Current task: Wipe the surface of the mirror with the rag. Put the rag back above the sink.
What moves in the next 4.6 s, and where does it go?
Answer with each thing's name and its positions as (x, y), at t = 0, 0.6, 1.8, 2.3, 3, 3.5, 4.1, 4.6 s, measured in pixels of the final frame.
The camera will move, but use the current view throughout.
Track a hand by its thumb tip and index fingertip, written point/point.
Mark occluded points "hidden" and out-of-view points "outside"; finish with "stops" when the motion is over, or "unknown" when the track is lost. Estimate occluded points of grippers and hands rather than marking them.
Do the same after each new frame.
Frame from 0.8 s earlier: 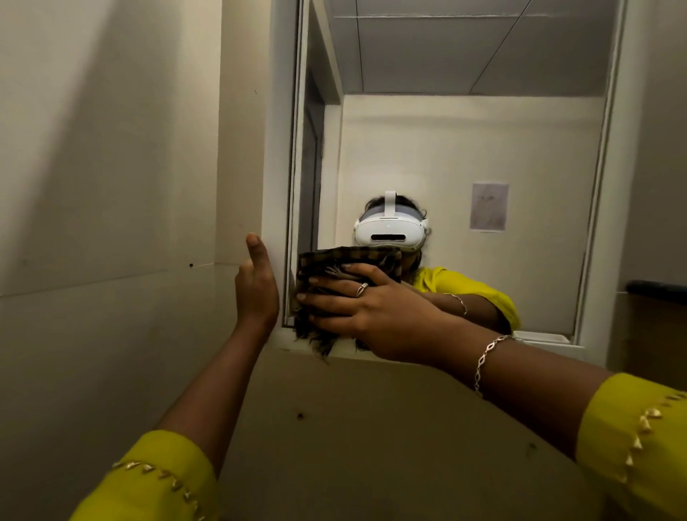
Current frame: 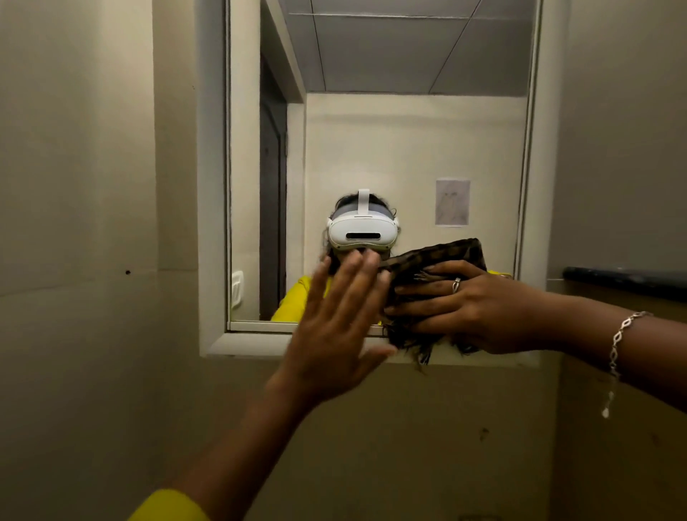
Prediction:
dark checkered rag: (434, 293) (500, 302) (582, 259) (504, 296) outside outside outside outside
left hand: (398, 334)/(381, 267) (453, 360)/(443, 292) (488, 298)/(458, 216) (446, 256)/(458, 257) (643, 278)/(622, 269) (684, 180)/(686, 170) outside outside
right hand: (441, 321)/(402, 326) (493, 331)/(464, 319) (576, 208)/(556, 190) (604, 257)/(516, 239) outside/(666, 253) outside outside outside

